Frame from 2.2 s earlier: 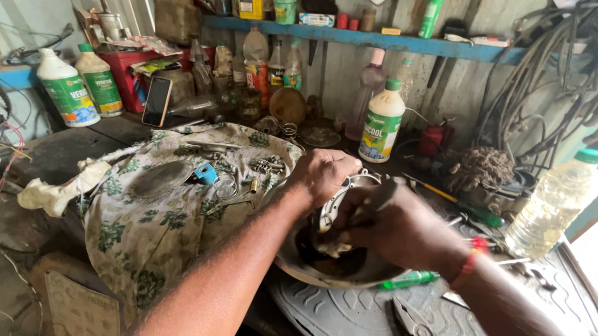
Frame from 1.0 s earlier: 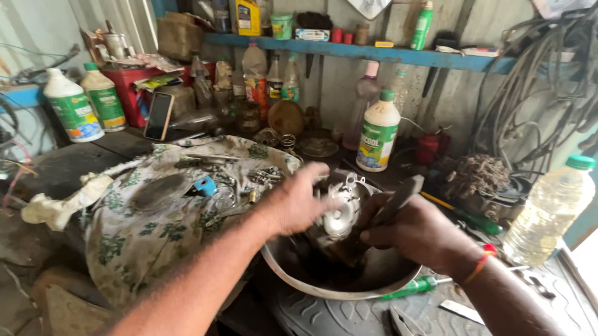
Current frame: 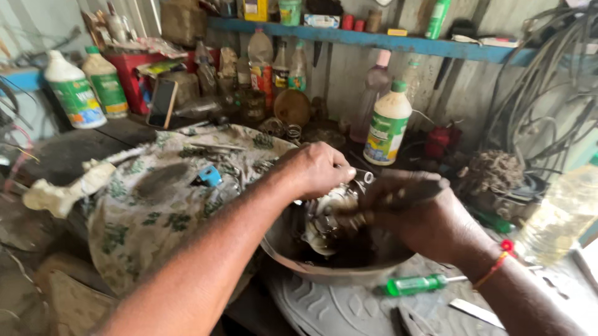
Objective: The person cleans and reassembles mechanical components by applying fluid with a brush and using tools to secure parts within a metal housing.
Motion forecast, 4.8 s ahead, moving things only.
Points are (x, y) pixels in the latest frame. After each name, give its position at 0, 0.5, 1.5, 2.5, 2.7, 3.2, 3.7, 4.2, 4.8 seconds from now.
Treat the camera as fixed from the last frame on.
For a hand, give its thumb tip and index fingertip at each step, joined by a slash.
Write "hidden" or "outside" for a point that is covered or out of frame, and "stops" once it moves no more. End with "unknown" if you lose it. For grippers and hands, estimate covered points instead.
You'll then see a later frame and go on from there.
round silver metal housing: (329, 215) (328, 221) (334, 218) (322, 219) (324, 219) (327, 221) (331, 227) (334, 230) (334, 203)
dark-handled paintbrush: (383, 205) (360, 225) (378, 223) (381, 231) (365, 229) (394, 186) (399, 182) (375, 208) (402, 213)
left hand: (350, 176)/(344, 173) (355, 175)/(348, 172) (362, 182)/(359, 178) (340, 184)/(333, 158) (344, 179)/(342, 160) (346, 165)/(346, 163) (346, 163)/(350, 166) (342, 158)/(350, 162) (334, 151)/(337, 157)
right hand: (372, 224)/(366, 209) (348, 237)/(340, 220) (363, 250)/(356, 231) (374, 256)/(366, 240) (361, 263)/(351, 251) (371, 202)/(369, 188) (374, 199)/(374, 190) (364, 215)/(367, 202) (390, 237)/(390, 227)

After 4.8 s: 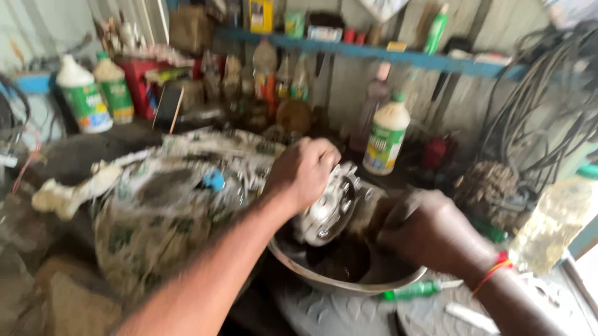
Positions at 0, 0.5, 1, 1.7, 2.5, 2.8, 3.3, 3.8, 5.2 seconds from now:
round silver metal housing: (329, 207) (326, 218) (328, 220) (341, 227) (333, 222) (332, 215) (330, 197) (331, 209) (324, 208)
dark-handled paintbrush: (392, 217) (409, 156) (401, 151) (422, 151) (442, 170) (445, 209) (360, 247) (409, 178) (420, 216)
left hand: (329, 158)/(332, 163) (316, 154)/(320, 147) (324, 162)/(325, 147) (334, 171)/(335, 154) (340, 173)/(337, 160) (334, 164)/(326, 167) (337, 164)/(341, 148) (334, 155)/(332, 145) (325, 155)/(319, 139)
right hand: (382, 240)/(382, 230) (376, 180)/(379, 172) (382, 154)/(380, 150) (385, 161)/(386, 157) (417, 183)/(419, 172) (417, 229)/(420, 217) (353, 276)/(343, 265) (391, 184)/(393, 171) (397, 220)/(403, 212)

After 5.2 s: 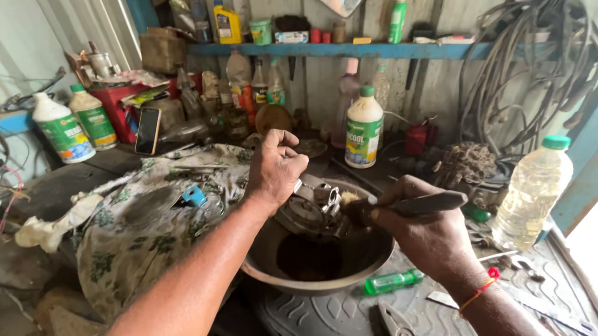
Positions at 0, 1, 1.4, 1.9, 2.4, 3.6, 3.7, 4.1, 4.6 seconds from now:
round silver metal housing: (308, 208) (291, 205) (286, 201) (292, 212) (299, 221) (294, 226) (296, 208) (301, 221) (310, 219)
dark-handled paintbrush: (400, 206) (370, 242) (370, 225) (325, 218) (345, 148) (382, 169) (399, 170) (394, 181) (365, 165)
left hand: (303, 155)/(295, 140) (291, 172)/(281, 167) (290, 178)/(289, 158) (275, 162)/(294, 161) (286, 159)/(296, 183) (275, 162)/(290, 165) (275, 159)/(289, 163) (284, 169)/(298, 167) (283, 166)/(297, 166)
right hand: (378, 213)/(384, 204) (350, 255)/(357, 245) (352, 235)/(352, 217) (331, 249)/(326, 243) (325, 151)/(326, 147) (374, 172)/(378, 167) (374, 174)/(379, 169) (369, 185)/(373, 177) (348, 169)/(353, 166)

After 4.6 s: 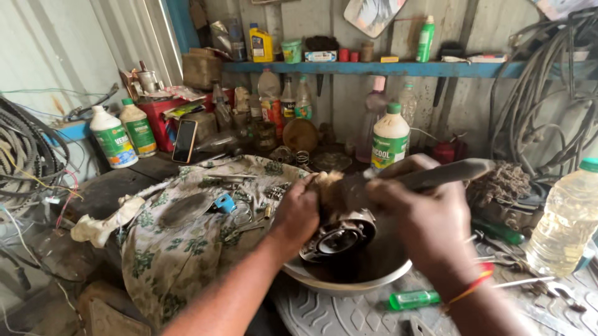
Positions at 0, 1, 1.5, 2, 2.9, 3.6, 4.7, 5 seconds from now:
round silver metal housing: (338, 233) (330, 210) (344, 227) (351, 226) (354, 232) (336, 233) (354, 213) (357, 217)
dark-handled paintbrush: (397, 184) (390, 194) (372, 207) (402, 179) (436, 209) (445, 223) (421, 217) (425, 220)
left hand: (314, 181)/(327, 181) (315, 166)/(324, 175) (325, 181)/(334, 176) (327, 184)/(337, 172) (349, 204)/(353, 185) (360, 226)/(352, 184) (348, 208)/(337, 177) (348, 201)/(342, 176)
right hand: (380, 187)/(385, 184) (363, 214)/(362, 206) (347, 208)/(351, 199) (376, 178)/(381, 169) (412, 198)/(418, 192) (420, 212)/(421, 212) (396, 199)/(403, 200) (402, 195)/(404, 196)

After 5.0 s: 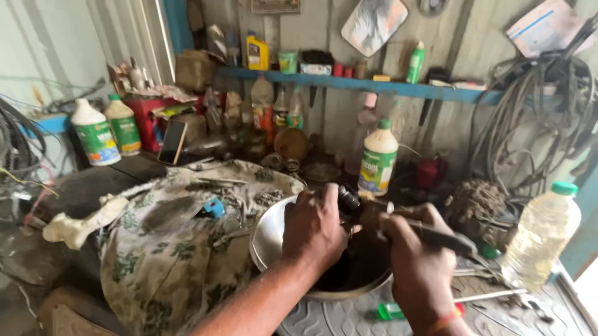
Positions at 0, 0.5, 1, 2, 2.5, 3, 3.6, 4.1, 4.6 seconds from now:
round silver metal housing: (349, 224) (312, 211) (321, 224) (314, 220) (304, 223) (316, 226) (329, 228) (322, 213) (322, 233)
dark-handled paintbrush: (416, 230) (339, 244) (403, 185) (415, 204) (392, 234) (361, 282) (356, 289) (368, 224) (375, 199)
left hand: (340, 208)/(336, 183) (329, 193)/(305, 164) (328, 223)/(315, 186) (316, 217)/(306, 188) (312, 189)/(298, 184) (319, 190)/(296, 179) (333, 198)/(319, 204) (320, 198)/(317, 168) (328, 198)/(326, 178)
right hand: (395, 205)/(397, 205) (338, 264)/(329, 246) (386, 184)/(384, 182) (399, 209)/(400, 203) (373, 241)/(381, 235) (345, 294)/(343, 281) (341, 304)/(339, 288) (369, 247)/(371, 232) (350, 213)/(347, 203)

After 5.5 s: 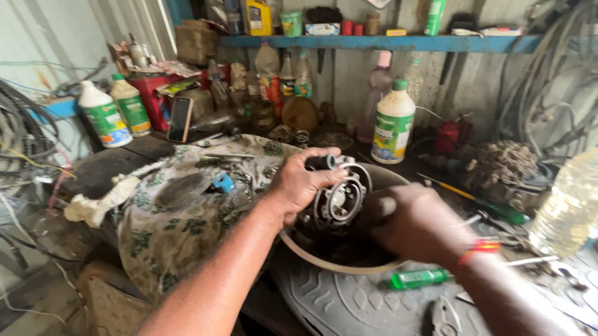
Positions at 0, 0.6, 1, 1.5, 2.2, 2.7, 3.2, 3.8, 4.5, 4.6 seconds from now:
round silver metal housing: (336, 199) (343, 199) (340, 205) (339, 205) (341, 202) (348, 190) (325, 207) (333, 218) (341, 222) (338, 224)
dark-handled paintbrush: (376, 211) (386, 192) (381, 195) (384, 197) (388, 195) (378, 200) (376, 224) (423, 184) (386, 209) (383, 204)
left hand: (341, 174)/(340, 154) (341, 175)/(337, 156) (346, 175)/(341, 156) (342, 181)/(337, 160) (348, 179)/(337, 158) (343, 225)/(332, 179) (325, 171)/(321, 182) (334, 178)/(333, 182) (351, 182)/(342, 186) (351, 187)/(343, 188)
right hand: (366, 232)/(366, 213) (372, 209)/(365, 201) (360, 215)/(357, 209) (367, 209)/(367, 198) (376, 216)/(374, 201) (364, 220)/(364, 204) (372, 235)/(361, 228) (387, 199)/(379, 181) (364, 215)/(365, 208) (365, 215)/(369, 209)

